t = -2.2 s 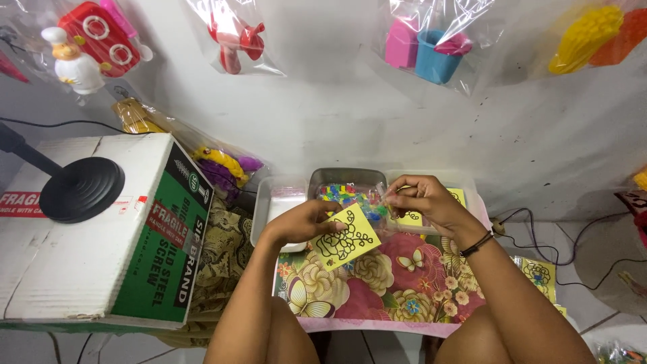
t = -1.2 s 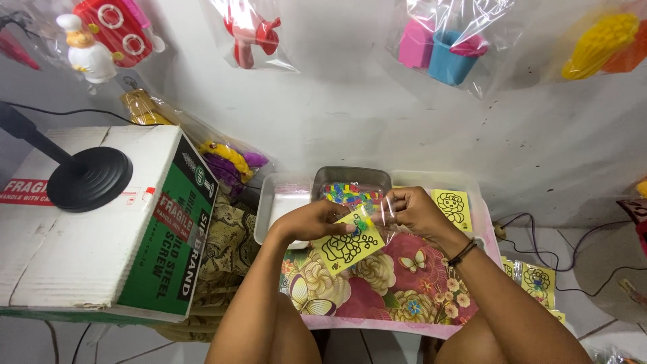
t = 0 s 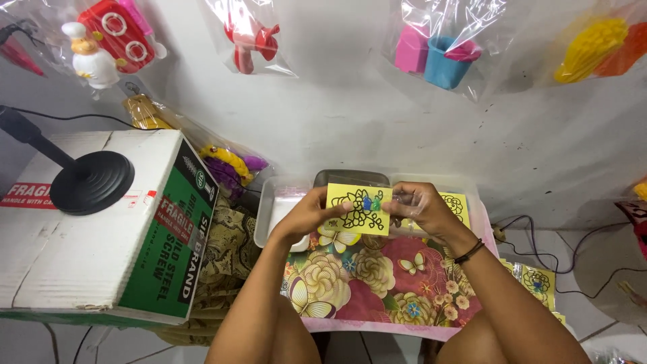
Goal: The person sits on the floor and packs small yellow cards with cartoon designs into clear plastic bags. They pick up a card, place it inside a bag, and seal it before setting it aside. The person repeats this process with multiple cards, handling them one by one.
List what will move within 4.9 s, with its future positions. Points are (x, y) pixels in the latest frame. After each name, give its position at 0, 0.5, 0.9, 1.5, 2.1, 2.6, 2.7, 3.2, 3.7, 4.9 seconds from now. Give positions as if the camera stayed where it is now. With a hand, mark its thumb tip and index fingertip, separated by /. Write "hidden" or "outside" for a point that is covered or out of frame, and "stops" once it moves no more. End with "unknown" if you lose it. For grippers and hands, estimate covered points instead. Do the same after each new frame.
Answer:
yellow flower card in clear bag: (359, 209) (365, 215) (366, 216) (369, 217) (339, 190) (343, 200) (344, 200) (345, 202) (343, 200) (354, 197)
left hand: (349, 206)/(351, 200) (354, 213)/(354, 211) (353, 214)/(353, 214) (350, 206)/(353, 216) (324, 181)/(328, 192) (331, 194)/(325, 209) (331, 194)/(324, 210) (332, 196)/(327, 211) (331, 195)/(325, 209) (332, 183)/(340, 194)
right hand: (384, 207)/(388, 205) (373, 206)/(383, 206) (377, 209)/(376, 206) (371, 205)/(377, 207) (394, 216)/(392, 222) (381, 260)/(378, 255) (380, 254)/(377, 254) (380, 249)/(381, 248) (393, 218)/(388, 216) (404, 186)/(401, 180)

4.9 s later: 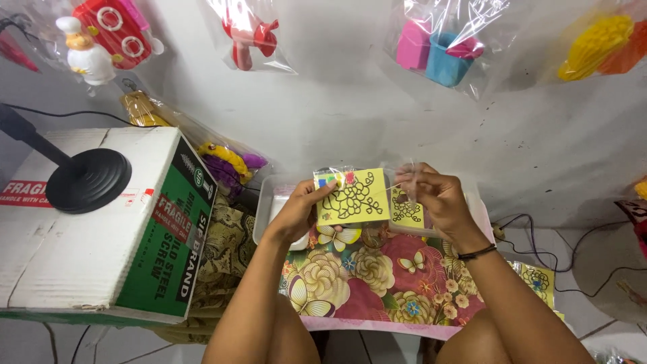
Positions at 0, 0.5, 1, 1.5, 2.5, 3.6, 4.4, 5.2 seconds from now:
yellow flower card in clear bag: (353, 196) (365, 196) (362, 198) (361, 197) (353, 187) (377, 218) (373, 205) (364, 204)
left hand: (331, 182)/(339, 192) (347, 182)/(355, 192) (360, 208)/(357, 193) (357, 207)/(354, 194) (351, 197)/(347, 187) (349, 198)/(346, 171) (344, 192)/(348, 184) (342, 189)/(345, 190)
right hand: (404, 185)/(401, 179) (396, 194)/(404, 195) (388, 196)/(394, 189) (397, 194)/(398, 193) (414, 183)/(406, 154) (399, 196)/(409, 150) (397, 193)/(395, 178) (392, 196)/(389, 191)

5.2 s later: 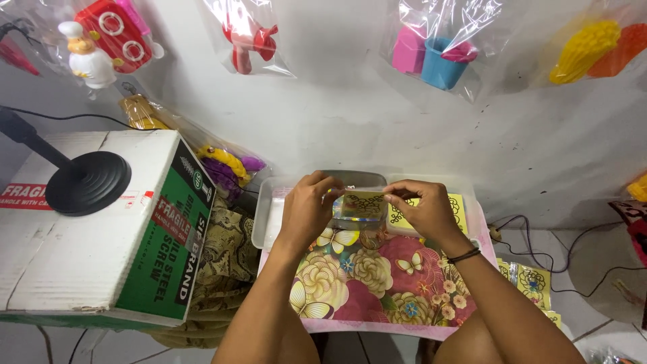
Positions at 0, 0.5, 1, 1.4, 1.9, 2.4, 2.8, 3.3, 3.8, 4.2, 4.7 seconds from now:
yellow flower card in clear bag: (361, 205) (362, 210) (369, 223) (372, 235) (372, 241) (365, 234) (364, 230) (368, 218) (368, 224) (385, 207) (377, 216)
left hand: (339, 191)/(342, 192) (337, 191)/(339, 194) (353, 206)/(354, 185) (354, 216)/(366, 198) (359, 219)/(362, 208) (349, 212)/(348, 213) (349, 209)/(347, 214) (345, 200)/(344, 208) (344, 216)/(344, 208) (338, 213)/(337, 216) (350, 207)/(349, 190)
right hand: (389, 197)/(386, 192) (391, 200)/(386, 192) (392, 200)/(386, 192) (378, 216)/(369, 200) (376, 219)/(370, 218) (381, 207)/(378, 213) (379, 203)/(381, 211) (381, 211)/(383, 208) (379, 216)/(382, 212) (397, 201)/(396, 200) (391, 204)/(392, 205)

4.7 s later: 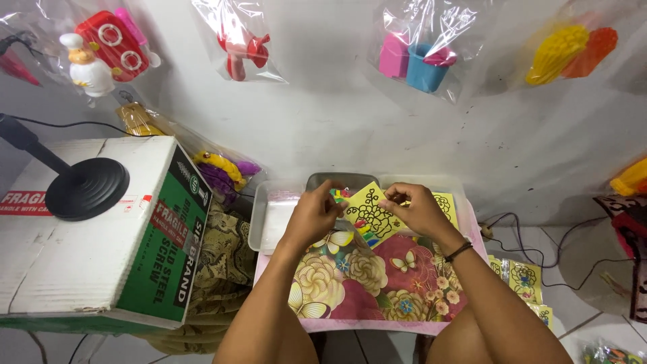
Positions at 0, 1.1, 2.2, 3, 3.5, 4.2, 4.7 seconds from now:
yellow flower card in clear bag: (371, 214) (497, 203) (500, 355) (497, 322) hidden hidden hidden
left hand: (344, 206)/(343, 189) (336, 226)/(343, 214) (320, 236)/(320, 237) (323, 241)/(326, 239) (296, 216)/(299, 210) (281, 231)/(290, 231) (272, 223)/(286, 228)
right hand: (384, 203)/(384, 204) (523, 200)/(520, 191) outside/(514, 359) (519, 358)/(519, 338) (419, 231)/(407, 209) (373, 269)/(388, 268) (364, 275)/(379, 267)

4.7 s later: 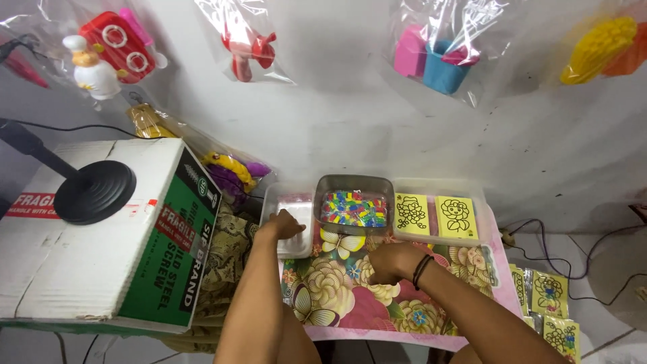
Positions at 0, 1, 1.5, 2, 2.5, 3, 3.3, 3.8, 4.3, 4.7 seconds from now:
clear plastic bag: (294, 222) (372, 217) (377, 213) (374, 219) (371, 219) (373, 234) (373, 235) (372, 231) stops
left hand: (282, 226)/(295, 231) (375, 241)/(366, 223) (367, 232)/(366, 220) (368, 220)/(366, 212) (362, 221)/(356, 226) (364, 234)/(358, 238) (362, 232)/(356, 237) (363, 235)/(353, 237) (364, 233)/(352, 231) (358, 222)/(361, 227)
right hand: (372, 283)/(387, 276) (376, 214)/(383, 211) (401, 203)/(397, 201) (393, 209)/(389, 207) (389, 205)/(385, 201) (379, 219)/(380, 213) (383, 216)/(382, 221) (381, 220)/(384, 223) (385, 205)/(378, 224) (384, 206)/(372, 225)

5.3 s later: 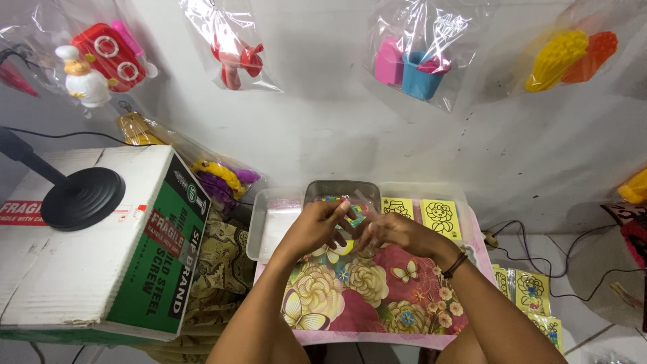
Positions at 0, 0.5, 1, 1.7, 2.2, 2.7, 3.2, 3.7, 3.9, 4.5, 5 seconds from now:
clear plastic bag: (359, 215) (350, 203) (342, 201) (346, 201) (346, 200) (349, 200) (349, 200) (350, 200) (350, 200) (354, 203) (352, 205)
yellow flower card: (397, 208) (397, 208) (397, 208) (397, 208) (397, 208) (400, 213) (402, 205) (406, 205) (409, 203) (441, 186) (414, 193)
left hand: (346, 205)/(351, 222) (339, 216)/(337, 214) (330, 215)/(329, 209) (329, 211)/(329, 213) (328, 214)/(327, 215) (328, 216)/(328, 217) (328, 215)/(328, 216) (328, 215)/(328, 216) (328, 216)/(327, 216) (336, 218)/(336, 218) (342, 218)/(343, 220)
right hand: (368, 225)/(361, 249) (377, 200)/(361, 197) (373, 250)/(366, 256) (362, 249)/(361, 251) (411, 222)/(407, 214) (399, 227)/(400, 212) (402, 219)/(407, 199) (416, 213)/(413, 195) (422, 208)/(418, 192) (440, 176)/(427, 165) (416, 185)/(407, 174)

